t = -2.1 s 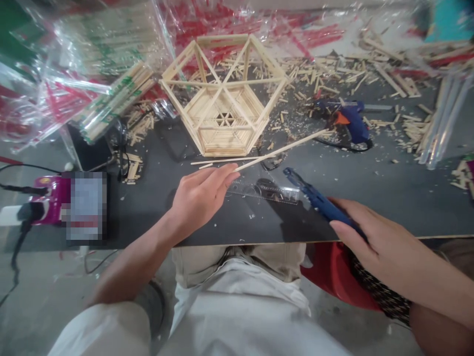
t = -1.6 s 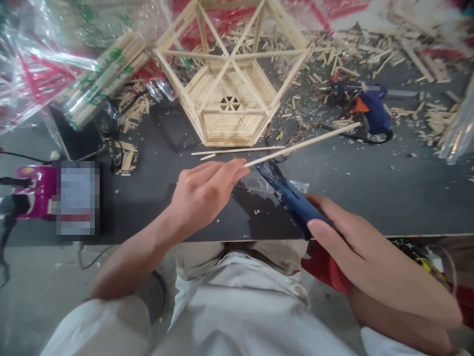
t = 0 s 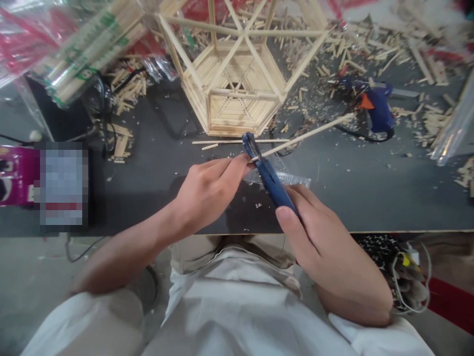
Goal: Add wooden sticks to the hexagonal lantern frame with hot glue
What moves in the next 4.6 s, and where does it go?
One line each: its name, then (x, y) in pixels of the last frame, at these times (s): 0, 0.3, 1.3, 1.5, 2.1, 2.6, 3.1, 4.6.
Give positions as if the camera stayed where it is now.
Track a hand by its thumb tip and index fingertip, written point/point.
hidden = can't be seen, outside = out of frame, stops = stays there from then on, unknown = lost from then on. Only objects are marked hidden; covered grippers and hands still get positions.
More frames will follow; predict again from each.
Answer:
blue cutting pliers: (270, 178) (268, 178) (274, 192) (281, 192) (293, 188) (292, 189) (320, 171) (351, 166)
thin wooden stick: (296, 140) (292, 138) (291, 152) (294, 151) (298, 152) (300, 156) (266, 151) (276, 76)
left hand: (251, 168)/(248, 167) (249, 169)/(246, 166) (252, 186)/(250, 183) (254, 185)/(256, 184) (264, 183)/(262, 185) (268, 186)/(266, 191) (225, 164)/(236, 162) (273, 70)/(262, 90)
right hand: (275, 205)/(262, 185) (270, 198)/(263, 199) (279, 207)/(285, 217) (284, 206)/(291, 216) (299, 198)/(306, 214) (303, 201)/(308, 213) (324, 182)/(336, 178) (300, 63)/(277, 83)

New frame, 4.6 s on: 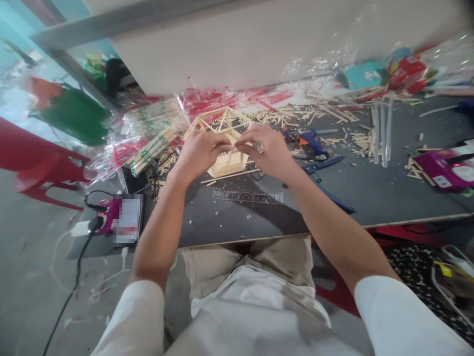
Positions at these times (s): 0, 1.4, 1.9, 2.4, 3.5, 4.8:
thin wooden stick: (233, 147) (207, 125) (217, 142) hidden (193, 143) (180, 142)
blue hot glue gun with orange trigger: (308, 139) (308, 139) (309, 139) (307, 138) (322, 106) (254, 133)
left hand: (231, 146)/(231, 152) (198, 131)/(213, 125) (211, 142)/(215, 145) (232, 151)/(226, 155) (198, 133)/(206, 111) (191, 130)/(187, 137)
right hand: (235, 145)/(235, 149) (283, 128)/(282, 132) (300, 149)/(319, 152) (300, 148)/(312, 145) (299, 120)/(313, 118) (249, 146)/(256, 135)

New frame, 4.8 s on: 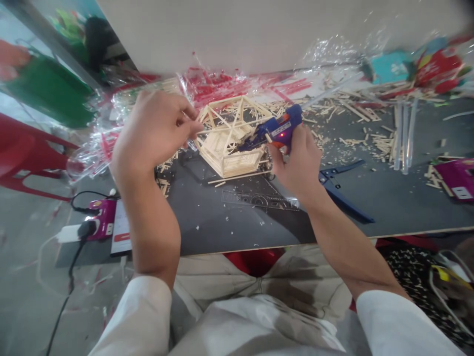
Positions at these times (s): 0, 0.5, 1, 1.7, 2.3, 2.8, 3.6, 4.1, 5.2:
thin wooden stick: (190, 138) (194, 138) (197, 129) (195, 134) (199, 128) (198, 103) (202, 117) (206, 135) (201, 209)
blue hot glue gun with orange trigger: (277, 130) (271, 131) (275, 128) (278, 128) (282, 127) (278, 129) (303, 124) (303, 121) (299, 122)
left hand: (206, 124)/(199, 132) (206, 126)/(200, 131) (204, 127)/(201, 130) (201, 124)/(202, 134) (203, 114)/(202, 125) (193, 117)/(201, 119) (202, 119)/(204, 125) (218, 129)/(219, 133) (200, 181)/(213, 211)
right hand: (269, 145)/(277, 132) (265, 145)/(273, 132) (269, 145)/(277, 130) (274, 144)/(282, 133) (275, 141)/(283, 133) (271, 144)/(279, 136) (284, 139)/(296, 133) (294, 136)/(302, 126) (297, 137)/(301, 127)

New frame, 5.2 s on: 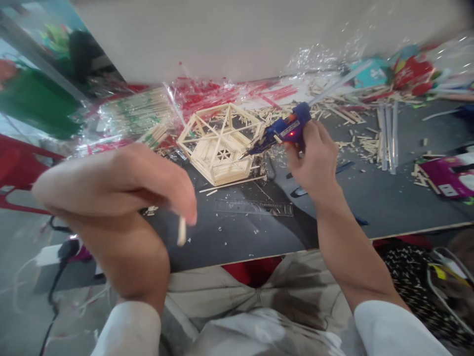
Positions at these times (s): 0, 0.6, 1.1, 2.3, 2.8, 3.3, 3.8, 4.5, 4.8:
thin wooden stick: (182, 227) (200, 151) (197, 144) (228, 152) (229, 155) (236, 154) (236, 156) (230, 162) (229, 162)
blue hot glue gun with orange trigger: (286, 129) (302, 124) (305, 123) (305, 125) (320, 138) (335, 151) stops
left hand: (181, 197)/(195, 229) (194, 150)/(195, 152) (195, 139)/(189, 143) (215, 147)/(215, 151) (226, 153)/(221, 157) (232, 155)/(229, 157) (233, 166)/(231, 156) (226, 175)/(218, 156) (223, 171)/(217, 160)
right hand: (285, 143)/(288, 133) (293, 139)/(300, 130) (292, 140)/(303, 125) (289, 143)/(305, 138) unknown

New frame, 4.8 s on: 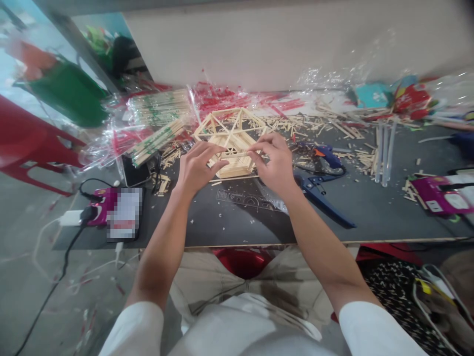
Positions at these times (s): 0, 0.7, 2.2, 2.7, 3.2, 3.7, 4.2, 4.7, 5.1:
left hand: (230, 162)/(226, 152) (228, 159)/(223, 154) (225, 158)/(223, 159) (227, 158)/(223, 158) (226, 158)/(222, 152) (224, 153)/(225, 152) (248, 153)/(245, 150) (235, 145)/(232, 149) (228, 156)/(232, 149)
right hand: (250, 151)/(248, 153) (257, 151)/(253, 151) (256, 157)/(251, 154) (257, 157)/(251, 155) (273, 147)/(267, 152) (326, 188)/(319, 195) (336, 210)/(324, 211) (328, 213)/(321, 213) (325, 214)/(320, 213)

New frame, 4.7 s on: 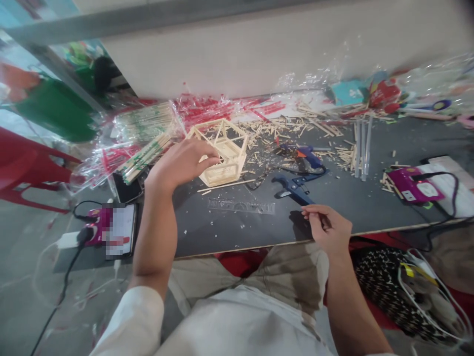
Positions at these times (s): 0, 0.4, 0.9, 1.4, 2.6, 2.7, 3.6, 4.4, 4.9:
left hand: (218, 159)/(217, 163) (213, 168)/(217, 162) (224, 169)/(225, 163) (214, 172)/(196, 157) (207, 172)/(200, 156) (205, 172)/(200, 156) (194, 173)/(188, 153) (213, 171)/(206, 161) (207, 173)/(208, 163)
right hand: (311, 214)/(305, 214) (309, 215)/(304, 214) (280, 198)/(275, 200) (259, 145)/(257, 124) (225, 171)/(235, 159) (225, 171)/(235, 159) (228, 172)/(236, 161) (238, 166)/(236, 163) (249, 159)/(244, 157)

